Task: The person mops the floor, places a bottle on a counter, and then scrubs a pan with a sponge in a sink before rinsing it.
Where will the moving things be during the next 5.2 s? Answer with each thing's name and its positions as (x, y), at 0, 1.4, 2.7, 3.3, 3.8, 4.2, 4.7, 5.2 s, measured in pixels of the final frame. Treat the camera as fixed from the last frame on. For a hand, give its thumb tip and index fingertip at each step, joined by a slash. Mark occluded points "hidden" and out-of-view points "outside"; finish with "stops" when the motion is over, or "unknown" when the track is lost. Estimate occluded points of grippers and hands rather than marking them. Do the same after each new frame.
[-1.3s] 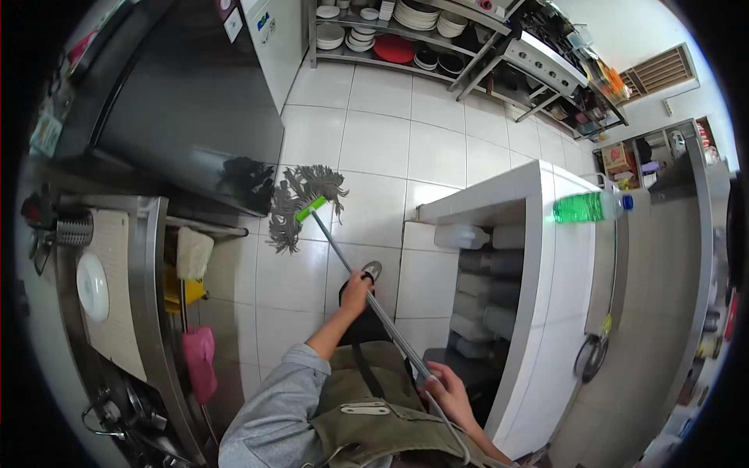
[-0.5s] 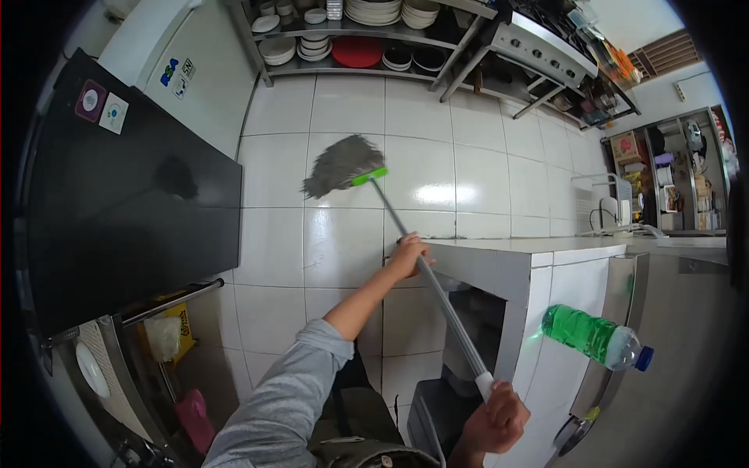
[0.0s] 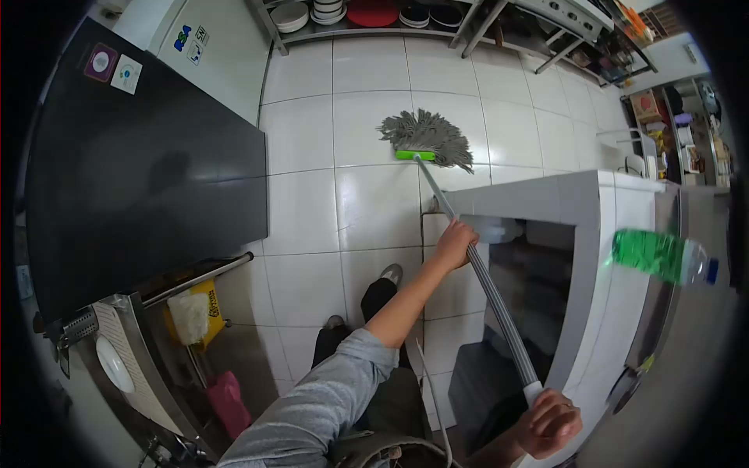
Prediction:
grey string mop with green clamp: (446, 206) (436, 326) (251, 379) (238, 396) (248, 426) (254, 432) (275, 436) (308, 452)
plastic bottle of green liquid with blue cap: (664, 256) (664, 256) (669, 262) (400, 426) (350, 438) (364, 458) outside outside
left hand: (470, 250)/(470, 247) (446, 325)/(442, 320) (244, 376)/(246, 388) (225, 392)/(232, 400) (244, 430)/(249, 433) (251, 437)/(255, 440) (273, 441)/(275, 442) (311, 454)/(307, 454)
right hand: (569, 423)/(551, 432) outside (637, 238)/(653, 237) (409, 405)/(422, 391) (364, 418)/(379, 406) (377, 439)/(390, 431) outside outside

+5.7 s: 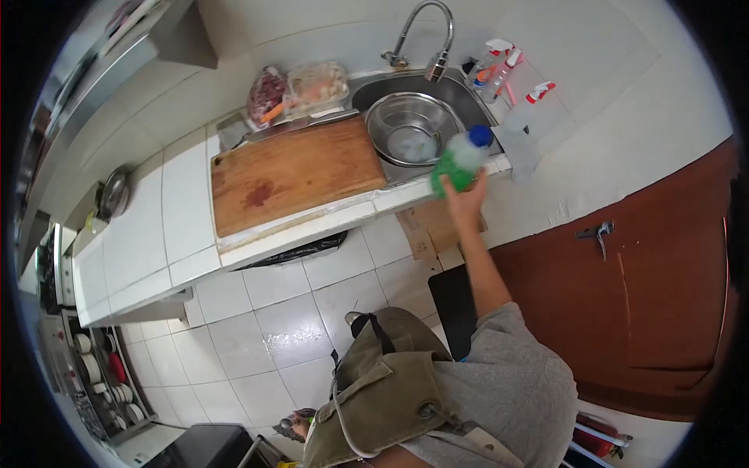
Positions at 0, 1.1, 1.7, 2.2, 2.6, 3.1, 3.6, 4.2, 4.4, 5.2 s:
grey string mop with green clamp: (293, 426) (306, 411) (301, 401) (240, 418) (204, 386) (207, 421) (229, 445) (189, 397) (196, 399) (226, 426)
plastic bottle of green liquid with blue cap: (461, 161) (543, 131) (529, 145) stops
left hand: (298, 406)/(297, 409) (307, 412)/(307, 416) (311, 386)/(309, 393) (262, 379)/(265, 386) (232, 352)/(231, 352) (225, 391)/(223, 393) (249, 415)/(250, 419) (211, 366)/(209, 370) (217, 371)/(215, 374) (248, 398)/(248, 402)
right hand: (446, 175)/(475, 163) (517, 132)/(540, 137) (305, 342)/(297, 335) (234, 408)/(244, 404) (206, 413)/(219, 410) (188, 413)/(199, 410) (197, 424)/(207, 420) (197, 411)/(207, 411) (196, 414)/(207, 413) (204, 398)/(215, 396)

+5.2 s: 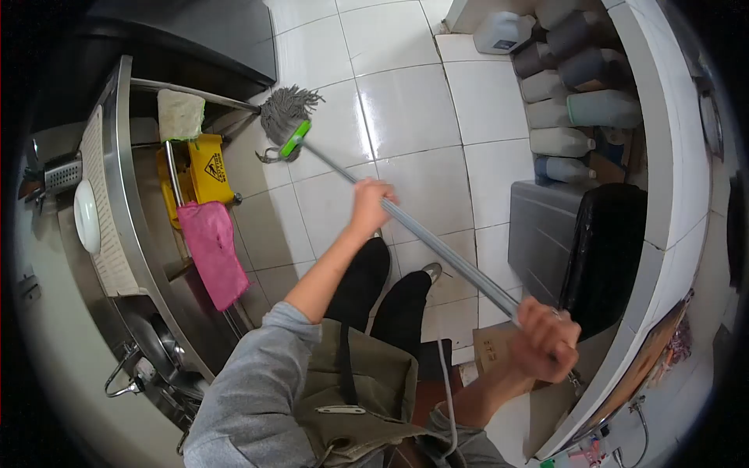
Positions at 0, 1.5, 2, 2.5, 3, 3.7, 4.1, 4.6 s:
grey string mop with green clamp: (348, 177) (392, 277) (525, 340) (344, 398) (339, 363) (441, 397) (329, 411) (344, 358)
left hand: (395, 202)/(386, 202) (407, 266)/(402, 268) (533, 339)/(532, 335) (373, 364)/(368, 365) (368, 330)/(362, 330) (468, 387)/(466, 386) (350, 377)/(345, 379) (354, 315)/(350, 315)
right hand: (562, 346)/(547, 354) (545, 384)/(533, 385) outside outside (452, 444)/(449, 440) outside outside (438, 440)/(437, 435)

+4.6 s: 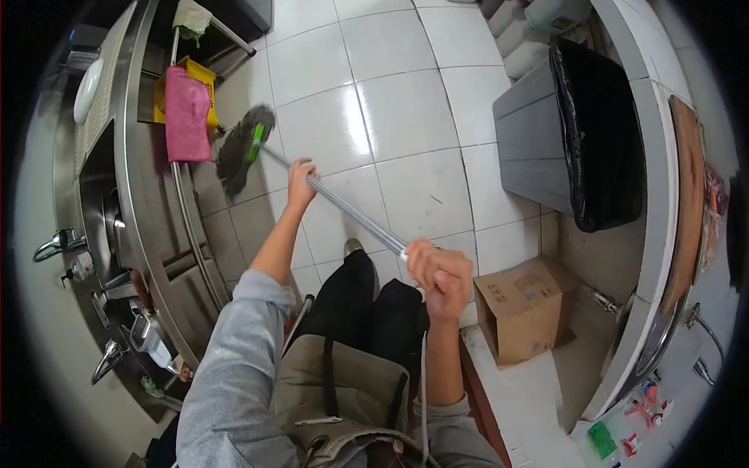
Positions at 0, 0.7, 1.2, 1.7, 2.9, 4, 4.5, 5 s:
grey string mop with green clamp: (286, 163) (456, 193) (314, 256) (338, 270) (301, 353) (434, 389) (311, 342) (504, 387)
left hand: (316, 177)/(312, 177) (475, 234)/(472, 232) (359, 283)/(351, 283) (344, 268)/(340, 265) (327, 323)/(320, 324) (454, 368)/(448, 368) (317, 315)/(312, 313) (501, 369)/(492, 368)
right hand: (437, 277)/(435, 286) outside outside (472, 390)/(466, 388) outside outside (412, 443)/(418, 438) outside

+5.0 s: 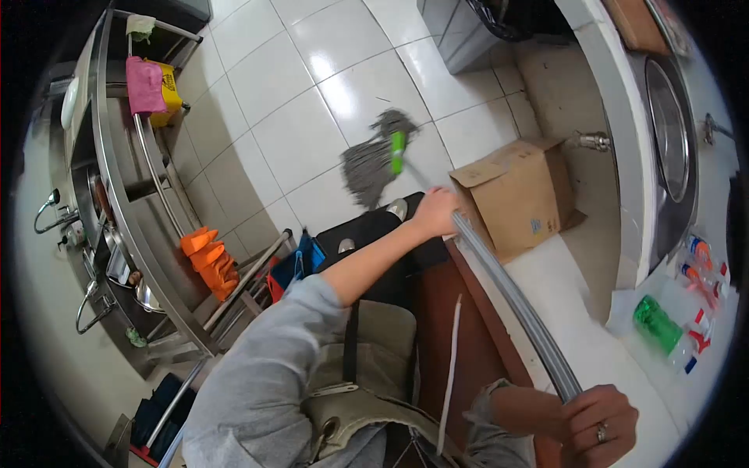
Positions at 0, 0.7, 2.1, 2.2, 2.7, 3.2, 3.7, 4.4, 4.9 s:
grey string mop with green clamp: (426, 184) (283, 258) (298, 243) (322, 233) (476, 170) (443, 39) (412, 43) (536, 161) (555, 128)
left hand: (463, 215)/(450, 215) (326, 262)/(320, 264) (344, 250)/(335, 252) (366, 243)/(357, 244) (479, 222)/(481, 214) (399, 87)/(389, 60) (401, 135)/(374, 98) (547, 211)/(541, 207) (549, 169)/(548, 161)
right hand: (571, 465)/(581, 445) (407, 430)/(406, 421) (460, 412)/(463, 409) (512, 401)/(504, 402) (634, 413)/(616, 412) (513, 146)/(493, 156) (523, 169)/(519, 172) (684, 405)/(676, 397) (636, 369)/(617, 363)

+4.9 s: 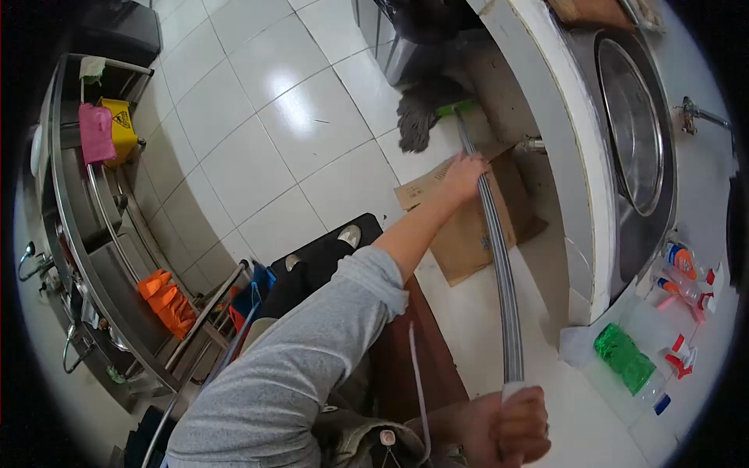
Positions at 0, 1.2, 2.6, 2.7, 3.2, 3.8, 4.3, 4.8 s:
grey string mop with green clamp: (469, 147) (378, 131) (279, 58) (291, 87) (267, 17) (301, 46) (309, 137) (210, 199)
left hand: (485, 187)/(485, 177) (427, 177)/(421, 177) (255, 332)/(239, 321) (250, 333)/(235, 323) (282, 334)/(270, 329) (278, 305)/(265, 298) (387, 193)/(384, 159) (274, 219)/(270, 216)
right hand: outside/(519, 454) outside (352, 185)/(355, 168) (364, 242)/(367, 225) (317, 66)/(324, 60) (410, 177)/(414, 167) (467, 417)/(494, 359) (327, 403)/(335, 359)

